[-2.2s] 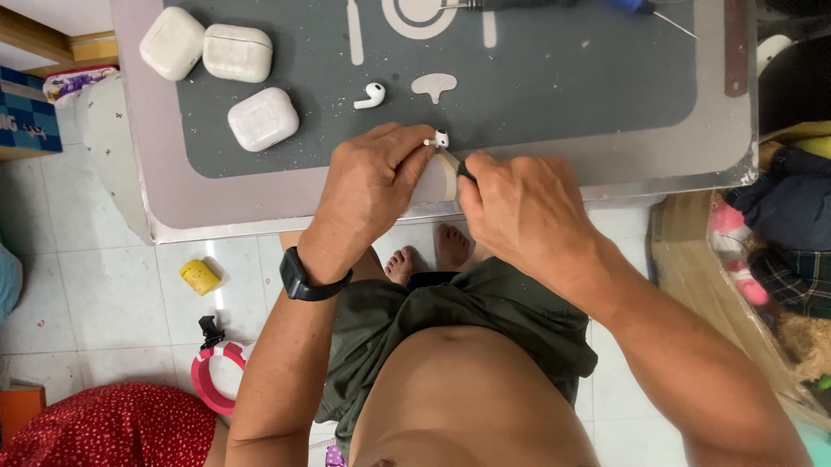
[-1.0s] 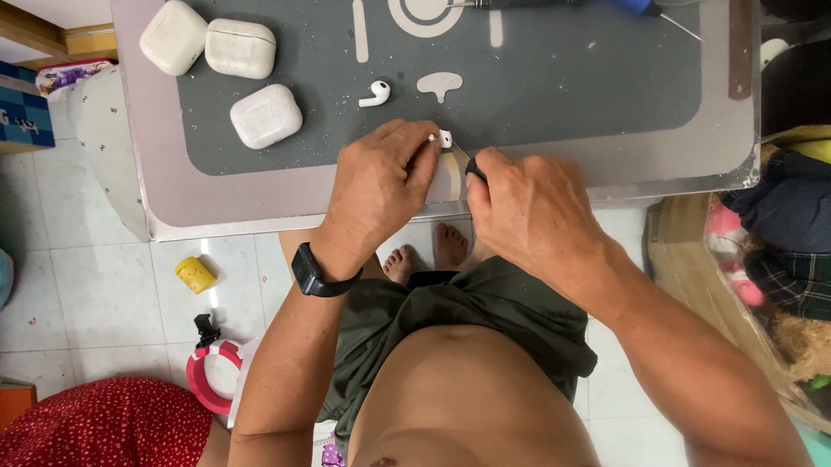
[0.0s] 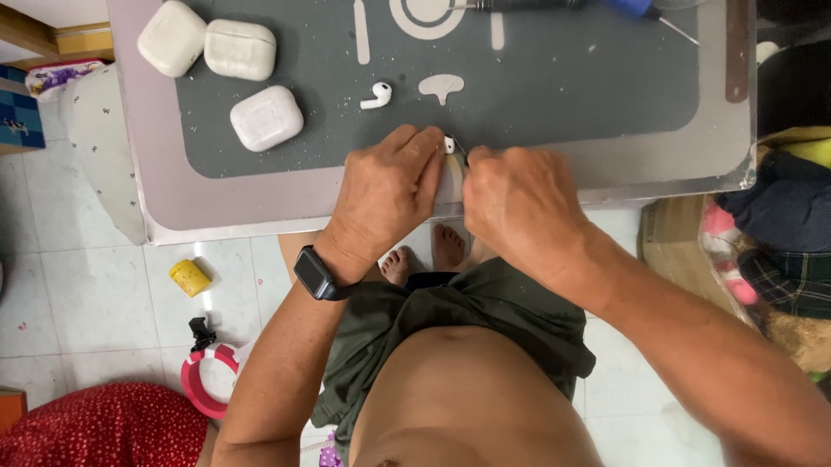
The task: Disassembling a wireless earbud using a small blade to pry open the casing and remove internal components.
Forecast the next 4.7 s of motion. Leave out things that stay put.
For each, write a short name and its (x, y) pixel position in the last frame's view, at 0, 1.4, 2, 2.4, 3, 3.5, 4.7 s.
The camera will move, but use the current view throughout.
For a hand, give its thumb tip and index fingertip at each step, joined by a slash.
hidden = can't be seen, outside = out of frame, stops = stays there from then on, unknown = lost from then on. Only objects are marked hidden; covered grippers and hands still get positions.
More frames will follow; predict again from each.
black-handled pry blade: (464, 160) (480, 168) (478, 168) (477, 164) (472, 160) (509, 162) (501, 157)
left hand: (439, 147)/(443, 140) (433, 133)/(446, 137) (432, 129)/(444, 139) (431, 129)/(441, 149) (434, 134)/(447, 150) (437, 134)/(450, 152) (453, 165)/(457, 150)
right hand: (467, 175)/(489, 189) (475, 175)/(505, 199) (473, 177)/(500, 198) (473, 175)/(498, 192) (473, 176)/(490, 190) (489, 164)/(516, 191) (483, 167)/(486, 202)

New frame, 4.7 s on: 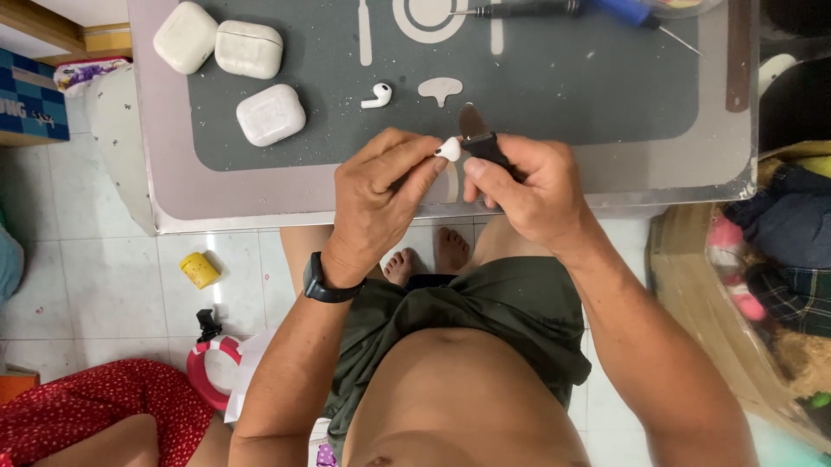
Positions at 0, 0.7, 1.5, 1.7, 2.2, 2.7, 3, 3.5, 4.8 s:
white wireless earbud: (449, 149) (463, 141) (464, 145) (463, 145) (465, 146) (459, 145) (462, 145) (460, 141) (468, 141)
black-handled pry blade: (488, 152) (502, 169) (503, 174) (503, 182) (522, 204) (487, 171) (491, 170) (508, 200) (515, 189)
left hand: (441, 159)/(445, 144) (454, 153)/(455, 149) (456, 153)/(455, 158) (453, 151)/(453, 154) (454, 148)/(455, 157) (454, 153)/(452, 157) (455, 154)/(452, 161) (456, 148)/(447, 164) (456, 146)/(458, 154)
right hand: (471, 161)/(473, 196) (500, 172)/(527, 203) (502, 177)/(524, 218) (499, 178)/(523, 219) (500, 177)/(505, 213) (490, 178)/(513, 213) (487, 183)/(512, 213) (486, 178)/(515, 212) (508, 173)/(521, 208)

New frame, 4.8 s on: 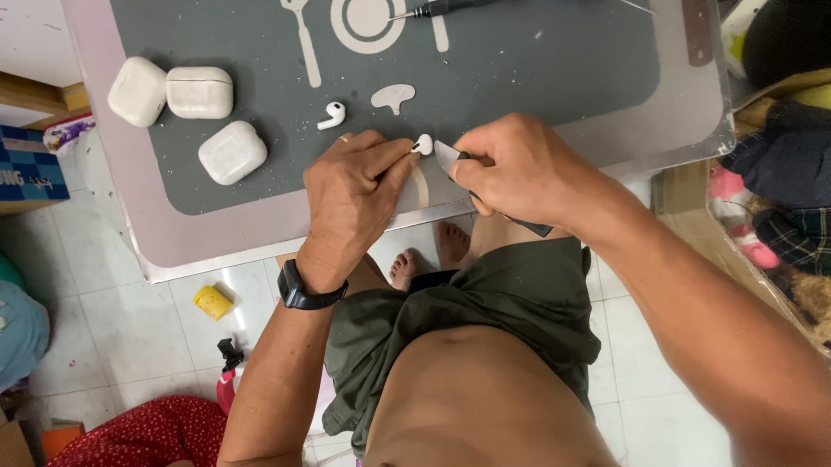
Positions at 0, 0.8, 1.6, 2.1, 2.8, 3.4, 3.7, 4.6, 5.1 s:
black-handled pry blade: (478, 185) (480, 191) (512, 219) (508, 209) (498, 203) (508, 194) (496, 203) (517, 226) (518, 212)
left hand: (412, 152)/(416, 159) (414, 153)/(409, 157) (420, 159)/(408, 167) (413, 157)/(410, 160) (418, 157)/(408, 170) (415, 150)/(417, 158) (419, 148)/(423, 152) (411, 153)/(408, 156) (405, 155)/(396, 169)
right hand: (468, 170)/(487, 204) (462, 167)/(475, 202) (460, 158)/(468, 188) (460, 163)/(480, 183) (450, 165)/(465, 189) (473, 152)/(494, 185) (467, 155)/(489, 190) (457, 154)/(477, 161) (450, 157)/(475, 164)

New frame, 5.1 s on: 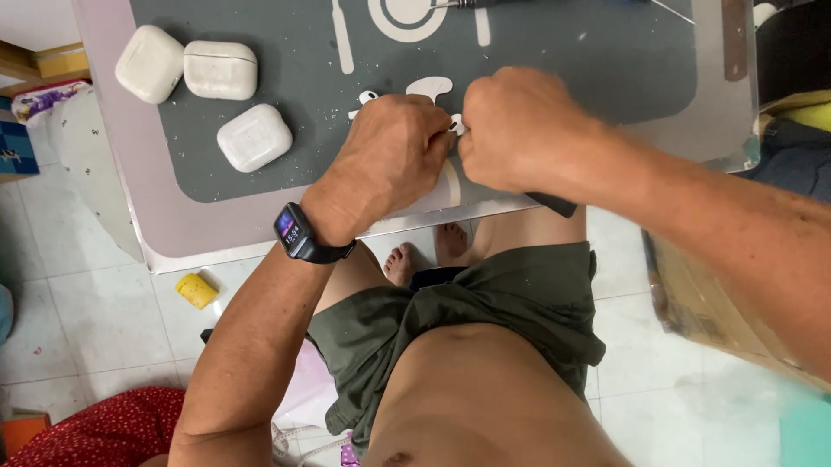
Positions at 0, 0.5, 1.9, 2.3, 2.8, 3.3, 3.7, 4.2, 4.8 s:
white wireless earbud: (457, 125) (463, 118) (496, 181) (488, 207) (458, 213) (466, 248) (473, 233) (467, 245) (456, 233)
black-handled pry blade: (548, 202) (533, 205) (538, 181) (545, 200) (527, 224) (524, 238) (527, 230) (522, 238) (517, 243)
left hand: (440, 137)/(428, 151) (444, 132)/(433, 149) (501, 197)/(505, 191) (491, 221)/(502, 218) (458, 234)/(467, 238) (448, 260)/(457, 290) (478, 303)/(462, 264) (461, 266)/(464, 243) (445, 248)/(452, 229)
right hand: (482, 142)/(506, 151) (493, 136)/(506, 150) (509, 191)/(497, 177) (509, 207)/(494, 193) (485, 230)/(469, 196) (482, 253)/(468, 217) (490, 242)/(475, 212) (494, 251)/(466, 219) (476, 250)/(453, 209)

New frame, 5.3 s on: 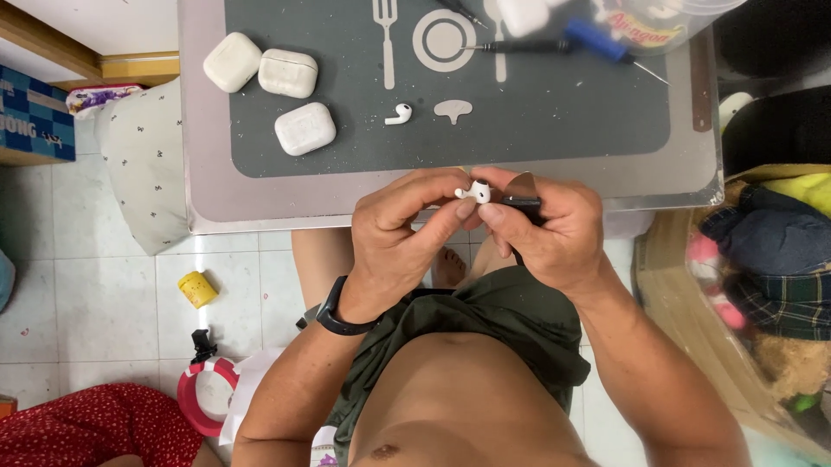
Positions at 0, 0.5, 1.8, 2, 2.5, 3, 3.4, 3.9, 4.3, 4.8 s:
white wireless earbud: (476, 192) (480, 198) (467, 189) (468, 189) (472, 177) (471, 178) (476, 180) (474, 157) (478, 151) (480, 150)
black-handled pry blade: (522, 208) (525, 214) (511, 212) (511, 211) (511, 198) (521, 203) (536, 201) (533, 172) (544, 184) (537, 179)
left hand: (472, 202)/(470, 185) (474, 207)/(475, 195) (463, 197)/(455, 161) (465, 197)/(463, 170) (468, 190)/(468, 170) (471, 200)/(463, 164) (477, 202)/(468, 170) (469, 168)/(471, 160) (471, 160)/(473, 158) (473, 157)/(474, 158)
right hand: (489, 210)/(478, 178) (490, 216)/(488, 179) (472, 202)/(478, 168) (470, 201)/(478, 167) (474, 191)/(481, 163) (480, 186)/(487, 167) (488, 196)/(489, 176) (509, 176)/(513, 144) (538, 204)/(527, 147) (520, 182)/(517, 153)

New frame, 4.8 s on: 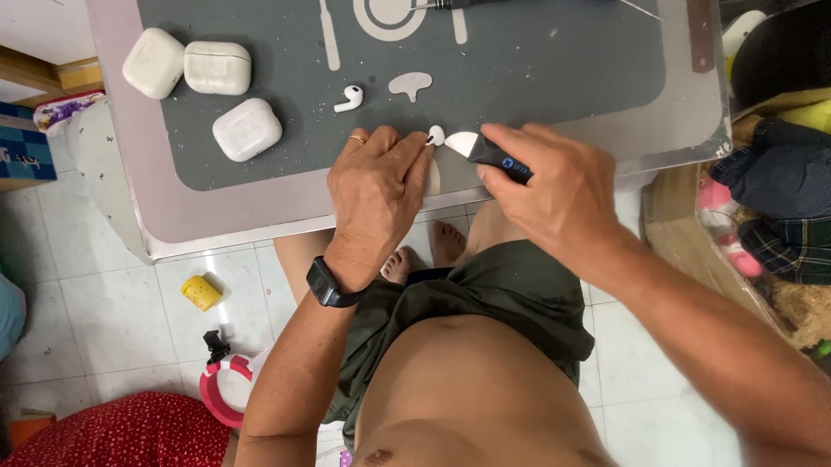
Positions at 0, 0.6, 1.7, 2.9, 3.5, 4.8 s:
white wireless earbud: (435, 135) (433, 134) (432, 131) (443, 125) (409, 109) (403, 139)
black-handled pry blade: (504, 161) (487, 162) (474, 157) (495, 151) (511, 117) (511, 117)
left hand: (428, 144)/(430, 144) (429, 142)/(427, 146) (426, 141)/(422, 143) (433, 135)/(431, 136) (397, 127)/(403, 132) (395, 160)/(405, 161)
right hand: (486, 165)/(479, 132) (482, 167)/(491, 151) (465, 157)/(485, 180) (477, 148)/(500, 184) (500, 289)/(497, 293) (426, 174)/(415, 105)

